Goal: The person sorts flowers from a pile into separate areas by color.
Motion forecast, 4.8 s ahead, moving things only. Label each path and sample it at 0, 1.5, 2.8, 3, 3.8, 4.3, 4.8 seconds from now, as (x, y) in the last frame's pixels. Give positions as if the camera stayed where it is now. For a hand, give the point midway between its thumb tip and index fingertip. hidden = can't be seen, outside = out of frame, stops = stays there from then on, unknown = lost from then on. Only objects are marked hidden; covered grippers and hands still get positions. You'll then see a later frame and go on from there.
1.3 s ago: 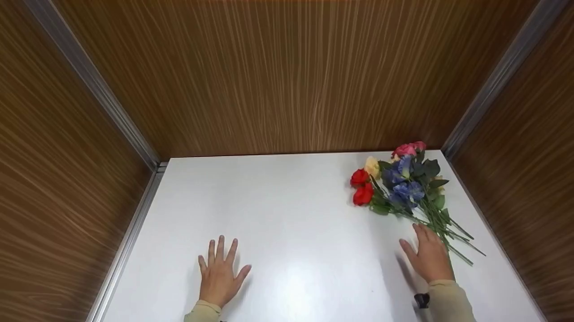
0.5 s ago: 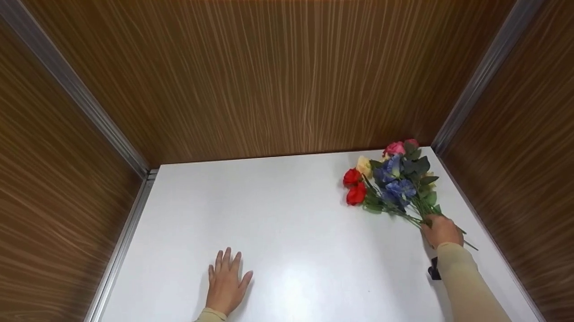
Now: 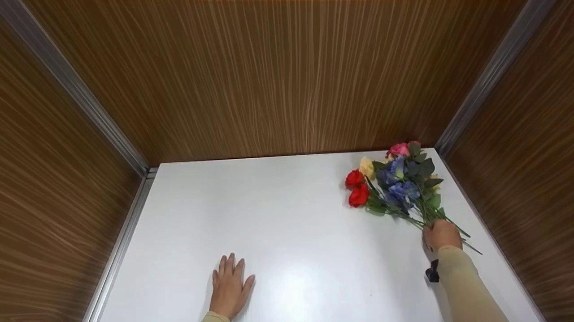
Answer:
pink rose: (424, 183) (426, 170) (414, 171) (386, 169) (283, 196) (272, 205) (242, 197)
right hand: (431, 228) (440, 214) (436, 219) (413, 218) (329, 254) (314, 264) (359, 258)

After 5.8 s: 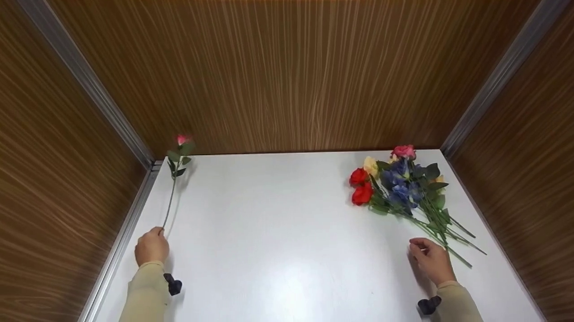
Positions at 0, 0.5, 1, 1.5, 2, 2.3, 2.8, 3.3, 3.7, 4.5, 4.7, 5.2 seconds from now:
pink rose: (174, 183) (167, 196) (169, 197) (169, 198) (167, 198) (167, 198) (167, 200) (166, 205) stops
red rose: (395, 208) (395, 208) (395, 208) (395, 208) (395, 206) (395, 205) (394, 207) (398, 199) (396, 198) (374, 213) (367, 216) (360, 222)
left hand: (168, 228) (158, 241) (157, 246) (157, 248) (157, 245) (156, 244) (160, 247) (200, 237) (275, 247) (352, 284) (352, 287) (338, 283)
right hand: (414, 240) (415, 238) (424, 228) (422, 225) (427, 228) (427, 227) (426, 226) (422, 222) (404, 226) (365, 240) (359, 242) (354, 246)

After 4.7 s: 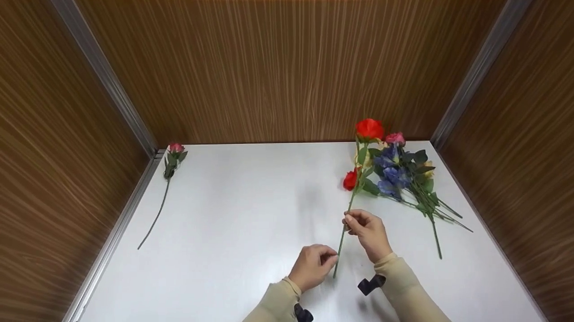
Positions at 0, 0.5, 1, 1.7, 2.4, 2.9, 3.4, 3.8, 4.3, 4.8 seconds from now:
red rose: (356, 185) (350, 191) (296, 182) (226, 178) (213, 179) stops
left hand: (342, 254) (329, 251) (283, 235) (225, 213) (209, 218) stops
right hand: (350, 213) (345, 217) (384, 219) (421, 217) (425, 217) (422, 216) (437, 212) (438, 217) stops

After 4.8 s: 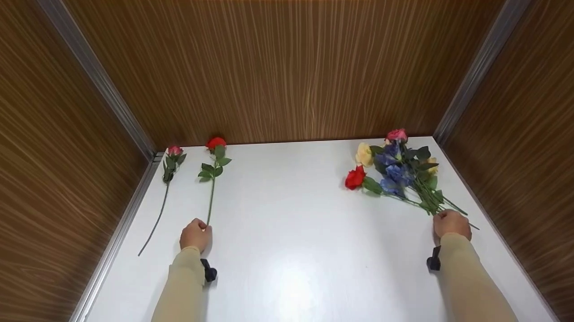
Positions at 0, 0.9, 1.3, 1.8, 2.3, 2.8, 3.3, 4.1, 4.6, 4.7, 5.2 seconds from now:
pink rose: hidden (418, 172) (421, 169) (418, 170) (345, 176) (316, 185) (311, 183) (262, 187) (257, 185) stops
left hand: (213, 225) (214, 225) (212, 224) (251, 215) (316, 227) (332, 227) (323, 226) (266, 213) (260, 212) stops
right hand: (443, 216) (438, 211) (438, 210) (408, 213) (353, 221) (329, 234) (325, 236) (417, 207) (425, 204) (422, 204) (420, 205)

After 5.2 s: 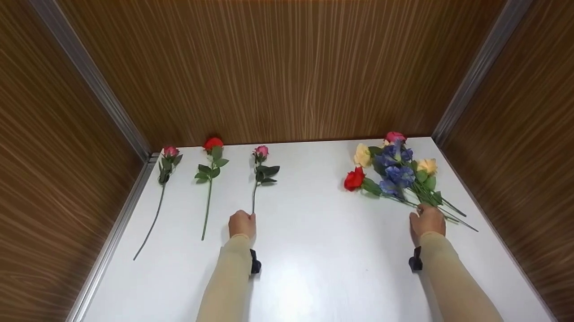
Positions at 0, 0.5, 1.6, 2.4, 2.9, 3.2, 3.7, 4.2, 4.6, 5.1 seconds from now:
pink rose: (255, 188) (244, 185) (160, 196) stops
red rose: (392, 199) (392, 199) (392, 199) (392, 199) (391, 201) (388, 198) (399, 188) (415, 180) (412, 181) (404, 179)
left hand: (258, 215) (250, 212) (153, 236) (157, 232) (161, 229) (171, 222) (198, 211) (232, 204) (257, 208) (295, 217)
right hand: (419, 207) (420, 208) (419, 209) (423, 207) (422, 213) (422, 211) (423, 211) (412, 208) (398, 208) (383, 210)

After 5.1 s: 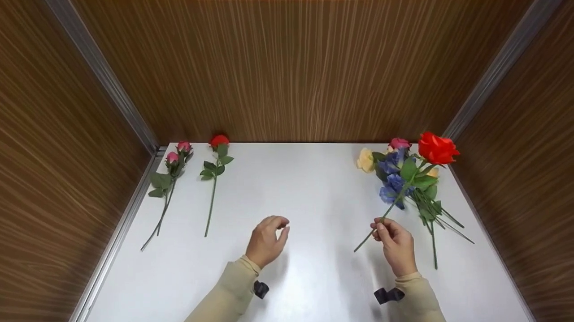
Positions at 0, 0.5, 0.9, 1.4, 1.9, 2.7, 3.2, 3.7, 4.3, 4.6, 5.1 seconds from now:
red rose: (404, 191) (404, 192) (394, 195) (389, 199) (384, 200) (299, 169) (218, 167) (216, 181) stops
left hand: (294, 223) (320, 236) (334, 244) (333, 242) (336, 239) (274, 214) (218, 211) (211, 218) stops
right hand: (381, 221) (374, 218) (363, 220) (356, 222) (351, 224) (423, 218) (440, 223) (440, 228) (437, 222) stops

